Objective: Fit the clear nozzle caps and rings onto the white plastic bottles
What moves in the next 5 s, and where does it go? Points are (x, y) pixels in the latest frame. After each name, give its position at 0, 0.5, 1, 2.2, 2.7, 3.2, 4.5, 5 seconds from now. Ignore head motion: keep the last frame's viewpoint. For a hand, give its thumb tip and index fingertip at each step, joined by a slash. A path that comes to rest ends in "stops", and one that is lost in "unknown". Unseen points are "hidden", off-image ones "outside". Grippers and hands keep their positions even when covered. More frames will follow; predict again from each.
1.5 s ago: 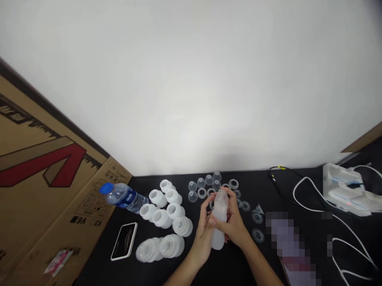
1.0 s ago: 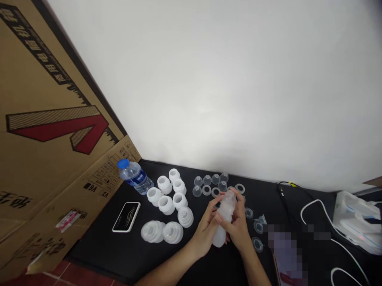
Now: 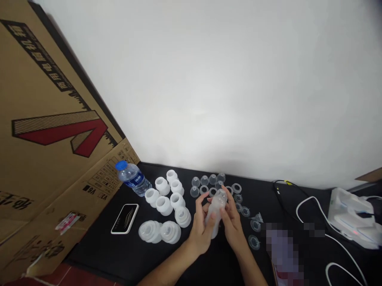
white plastic bottle with clear cap: (215, 212) (218, 216) (222, 234) (156, 248) stops
clear silicone nozzle: hidden hidden hidden hidden (240, 208) (222, 210) (224, 200) (223, 207)
left hand: (213, 212)/(208, 194) (229, 240)/(219, 203) (221, 247)/(224, 224) (182, 272)/(185, 268) (216, 212)/(219, 209) (214, 206)/(215, 204) (208, 196)/(214, 196) (219, 205)/(219, 198)
right hand: (220, 207)/(220, 189) (230, 204)/(220, 209) (247, 196)/(231, 203) (233, 199)/(229, 200) (252, 208)/(249, 210) (224, 207)/(222, 207) (226, 198)/(227, 197) (224, 199)/(225, 210)

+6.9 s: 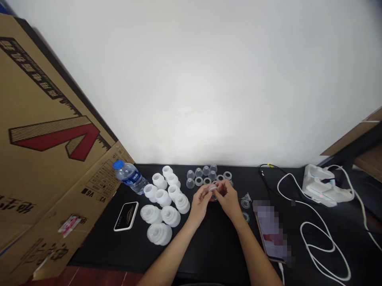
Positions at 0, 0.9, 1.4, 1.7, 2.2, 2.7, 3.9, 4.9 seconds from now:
right hand: (214, 190)/(219, 190) (212, 187)/(212, 185) stops

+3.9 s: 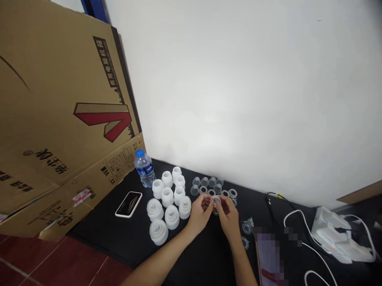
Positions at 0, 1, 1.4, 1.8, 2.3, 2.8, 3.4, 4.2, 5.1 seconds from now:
right hand: (217, 201)/(216, 198) (216, 201)/(215, 196) (215, 202)/(214, 197) (215, 201)/(213, 200) (212, 203)/(211, 201) (215, 204)/(214, 202) (218, 205)/(218, 205) (220, 202)/(221, 205) (215, 217)/(215, 198)

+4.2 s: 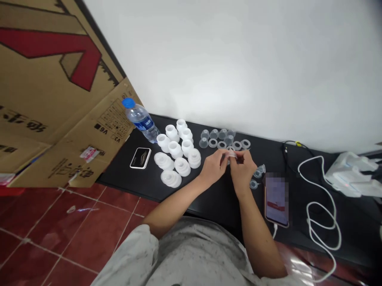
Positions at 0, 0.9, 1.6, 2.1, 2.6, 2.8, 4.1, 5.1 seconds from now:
white plastic bottle: (187, 148) (187, 148) (186, 143) (233, 130) (257, 142) (253, 145) (241, 150) (235, 146)
translucent screw ring: (231, 154) (230, 156) (232, 161) (233, 164) (226, 160) (219, 153) (224, 152) (228, 155)
clear silicone nozzle: (231, 156) (230, 157) (232, 162) (234, 165) (226, 161) (219, 154) (224, 153) hidden
right hand: (232, 153)/(233, 155) (227, 167)/(228, 149) (177, 139)/(188, 151) (242, 117)/(237, 122) (262, 132)/(259, 130) (266, 137)/(258, 135) (266, 139)/(257, 140) (259, 139)/(252, 136)

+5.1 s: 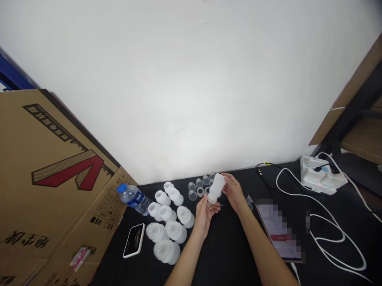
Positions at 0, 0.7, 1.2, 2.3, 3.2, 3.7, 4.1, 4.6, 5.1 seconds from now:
left hand: (206, 194)/(214, 198) (217, 201)/(207, 192) (217, 202)/(207, 195) (213, 198)/(208, 194) (214, 198)/(212, 200) (208, 195)/(216, 205) (215, 198)/(217, 206) (217, 200)/(216, 208) (213, 199)/(212, 201)

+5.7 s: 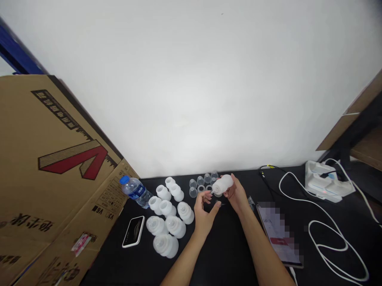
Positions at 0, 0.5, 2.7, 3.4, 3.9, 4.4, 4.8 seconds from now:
white plastic bottle: (223, 184) (211, 196) stops
translucent screw ring: (217, 189) (209, 198) (214, 186) stops
clear silicone nozzle: (214, 191) (209, 199) (216, 181) stops
left hand: (218, 200)/(210, 193) (217, 200)/(209, 192) (212, 195)/(212, 189) (211, 195)/(211, 189) (213, 196)/(208, 185) stops
right hand: (230, 173)/(222, 177) (214, 185)/(215, 186) (225, 178)/(217, 174) (224, 179)/(213, 178) (221, 181)/(213, 175) stops

